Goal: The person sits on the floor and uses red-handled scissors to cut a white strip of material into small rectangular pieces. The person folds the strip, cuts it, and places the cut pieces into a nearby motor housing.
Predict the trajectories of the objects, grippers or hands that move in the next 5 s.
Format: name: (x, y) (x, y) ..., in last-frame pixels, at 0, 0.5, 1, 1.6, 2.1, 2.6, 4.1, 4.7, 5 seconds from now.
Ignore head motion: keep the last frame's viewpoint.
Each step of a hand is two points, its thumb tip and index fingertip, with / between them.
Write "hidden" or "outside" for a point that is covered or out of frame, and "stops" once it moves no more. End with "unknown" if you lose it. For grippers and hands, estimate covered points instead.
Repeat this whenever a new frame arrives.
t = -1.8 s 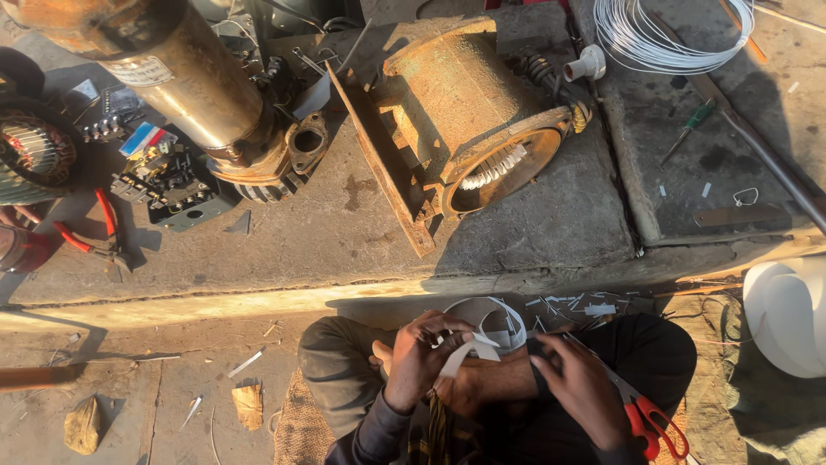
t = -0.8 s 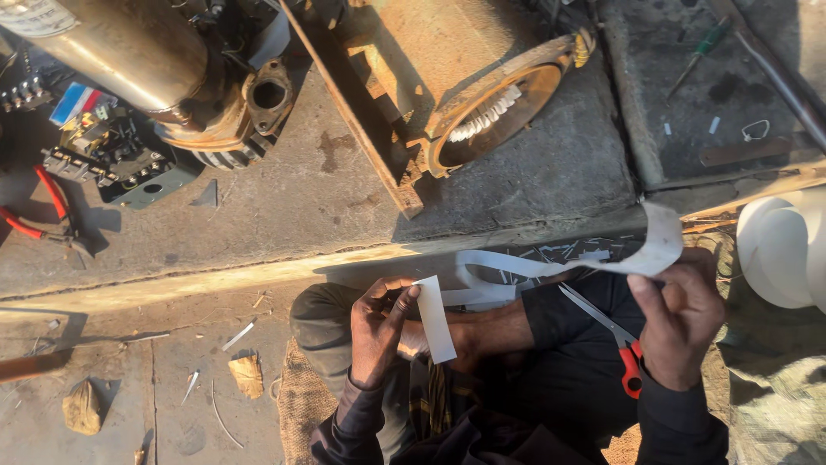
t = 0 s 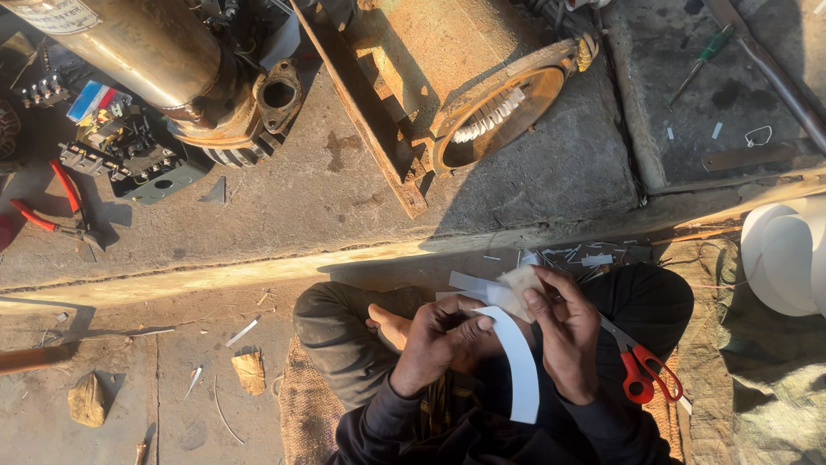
long white strip: (519, 291) (513, 314) (507, 312) (504, 317) (505, 316) (504, 316) (476, 303) (484, 300) (485, 296)
short white strip piece: (519, 359) (487, 337) (502, 342) (500, 335) (502, 335) (503, 334) (467, 291) (440, 276) (401, 293)
left hand: (484, 323)/(489, 312) (483, 303)/(482, 297) (490, 297)/(504, 281) (486, 283)/(513, 276) (488, 282)/(517, 278) (488, 284)/(518, 278) (437, 240)/(455, 224) (500, 329)/(515, 295) (474, 317)/(483, 298)
right hand: (527, 297)/(532, 271) (516, 311)/(508, 314) (504, 316)/(504, 323) (503, 322)/(504, 291) (504, 320)/(500, 307) (508, 322)/(503, 305) (490, 326)/(475, 332) (494, 329)/(497, 340) (490, 324)/(496, 334)

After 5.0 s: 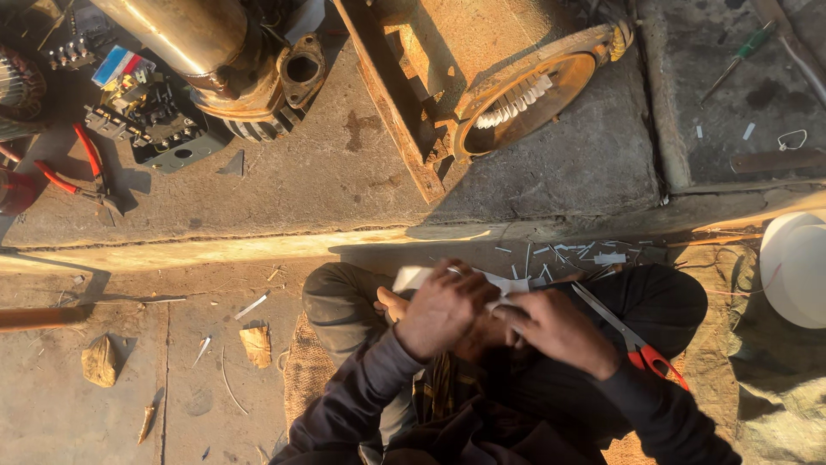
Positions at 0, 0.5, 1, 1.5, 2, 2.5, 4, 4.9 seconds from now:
red-handled scissors: (638, 346) (638, 346) (631, 348) (634, 356) (588, 361) (514, 352) (516, 343) (518, 342)
long white strip: (497, 287) (497, 246) (450, 249) (476, 269) (499, 267) (514, 276) (519, 278) (514, 253)
short white strip piece: (413, 278) (287, 291) (310, 310) (373, 301) (388, 294) (400, 298) (403, 300) (407, 303)
left hand: (484, 306)/(495, 289) (368, 253)/(368, 250) (384, 277)/(385, 270) (450, 274)/(452, 265) (476, 267)/(475, 261) (488, 277)/(489, 269) (495, 279)/(494, 275) (497, 287)/(496, 280)
right hand: (500, 315)/(505, 325) (623, 247)/(616, 236) (623, 369)/(630, 347) (635, 394)/(646, 348) (599, 400)/(585, 356) (520, 396)/(502, 338) (524, 367)/(511, 328) (517, 377)/(511, 333)

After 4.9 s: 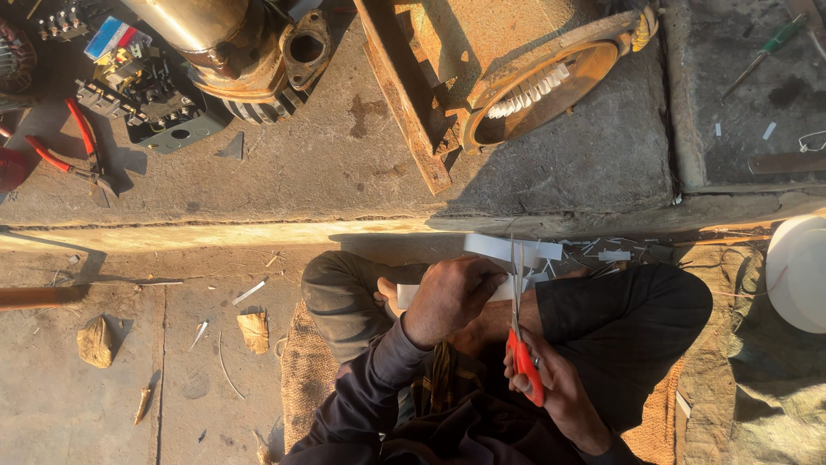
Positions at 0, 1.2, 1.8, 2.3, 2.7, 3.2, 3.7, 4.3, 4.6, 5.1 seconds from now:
red-handled scissors: (519, 338) hidden hidden (687, 408) stops
long white strip: (514, 249) (514, 249) (493, 262) (671, 387) (592, 298) (548, 248) (512, 346) (526, 279) (546, 278) (520, 322)
short white strip piece: (409, 296) (473, 269) (454, 405) (476, 406) (492, 406) (510, 406) (377, 217) (513, 272) (528, 355) (518, 321)
left hand: (501, 283)/(501, 275) (463, 257)/(462, 240) (435, 378)/(437, 376) outside (427, 409)/(445, 410) (507, 383)/(509, 373) (427, 260)/(430, 255) (534, 319)/(537, 307) (525, 332)/(527, 313) (514, 282)/(514, 267)
right hand: (517, 373)/(513, 329) (551, 312)/(556, 286) (508, 252)/(511, 245) (760, 436)/(746, 386) unknown

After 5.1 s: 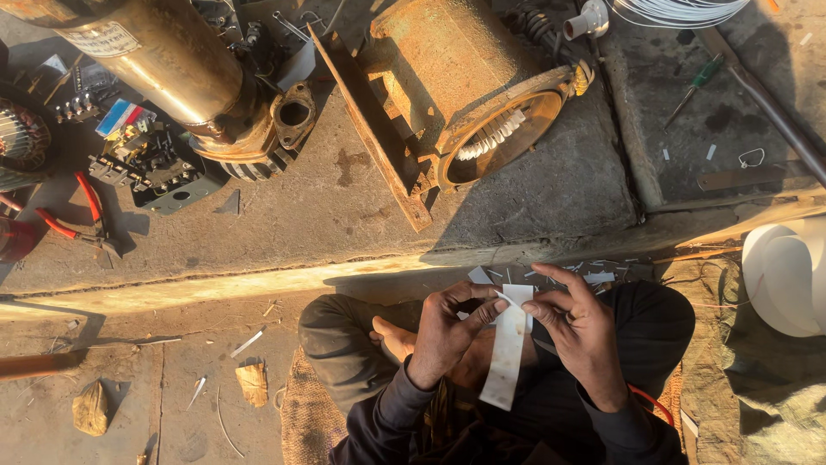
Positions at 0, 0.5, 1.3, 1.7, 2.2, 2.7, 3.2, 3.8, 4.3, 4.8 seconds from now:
long white strip: (508, 346) (519, 336) (517, 340) (512, 350) (494, 315) (489, 318) (489, 320) (482, 315) (481, 315) (495, 312)
short white strip piece: (508, 346) (519, 335) (517, 340) (513, 349) (494, 315) (489, 318) (490, 320) (482, 315) (481, 316) (508, 338)
left hand: (501, 308)/(500, 294) (501, 305)/(501, 298) (502, 307)/(502, 296) (510, 307)/(520, 282) (469, 260)/(497, 271) (458, 251)/(484, 257) (453, 248)/(474, 255) (434, 242)/(454, 246) (430, 243)/(451, 247) (539, 395)/(552, 373)
right hand: (528, 306)/(537, 266) (530, 296)/(527, 292) (526, 300)/(524, 297) (521, 303)/(520, 295) (489, 338)/(484, 334) (493, 336)/(474, 334) (488, 336)/(483, 333) (482, 336)/(472, 334) (487, 332)/(473, 340) (520, 333)/(510, 325)

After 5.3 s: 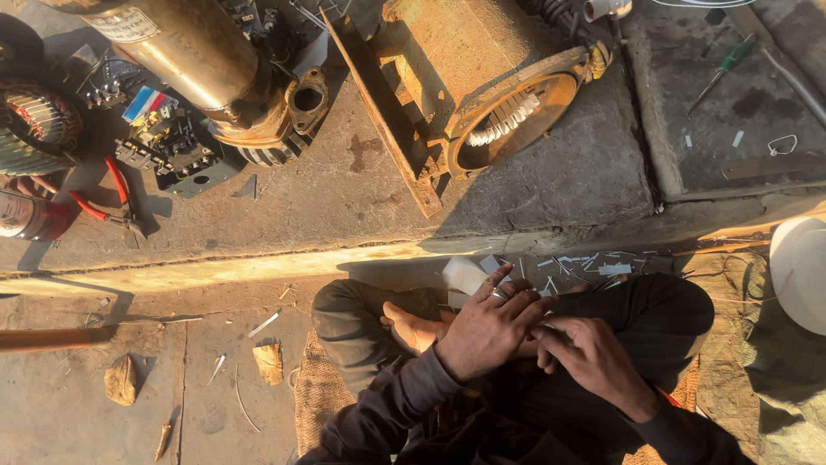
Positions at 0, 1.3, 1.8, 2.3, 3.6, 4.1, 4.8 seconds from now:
red-handled scissors: (669, 398) (630, 389) (609, 372) (522, 353) (518, 348) stops
long white strip: (467, 275) (526, 261) (513, 263) (520, 267) (513, 267) (514, 262) (530, 239)
short white strip piece: hidden (493, 286) (489, 284) (499, 294) (494, 297) (494, 297) (497, 303)
left hand: (539, 338)/(551, 296) (483, 285)/(486, 278) (478, 283)/(480, 273) (485, 291)/(487, 281) (484, 294)/(487, 283) (485, 296)/(486, 284) (488, 300)/(489, 290)
right hand: (540, 335)/(535, 344) (641, 426)/(640, 383) (619, 402)/(610, 366) (538, 396)/(507, 352) (530, 386)/(510, 335) (529, 385)/(518, 336) (535, 373)/(520, 336)

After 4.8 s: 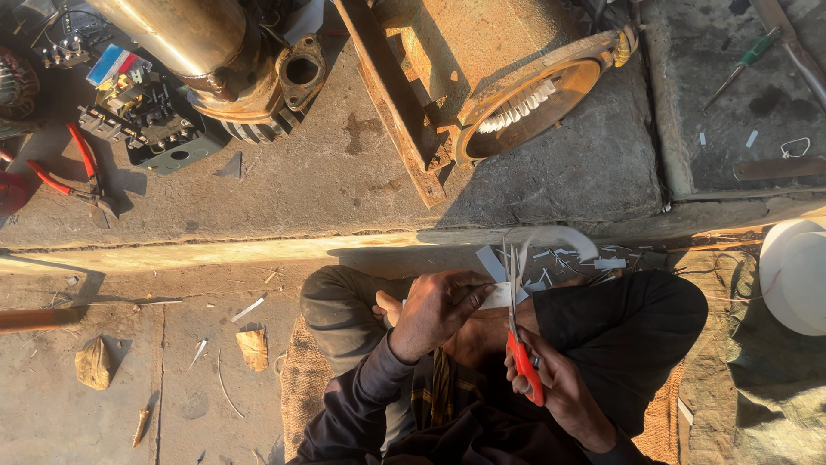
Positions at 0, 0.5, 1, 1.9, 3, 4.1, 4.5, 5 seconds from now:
red-handled scissors: (516, 338) (518, 336) (618, 340) (629, 362) stops
long white strip: (549, 238) (500, 258) (500, 258) (513, 272) (504, 352) (479, 384) stops
short white strip piece: (497, 296) (496, 296) (471, 278) (465, 302) (512, 322) (502, 331) stops
left hand: (488, 294)/(489, 282) (487, 294)/(489, 283) (464, 281)/(464, 268) (456, 283)/(450, 273) (495, 283)/(498, 272) (503, 278)/(524, 266) stops
right hand: (531, 365)/(514, 327) (520, 367)/(516, 326) (614, 369)/(626, 344) (459, 273)/(455, 258) (516, 285)/(508, 293) (506, 313)/(496, 313) (508, 313)/(500, 319) (509, 313)/(504, 321)

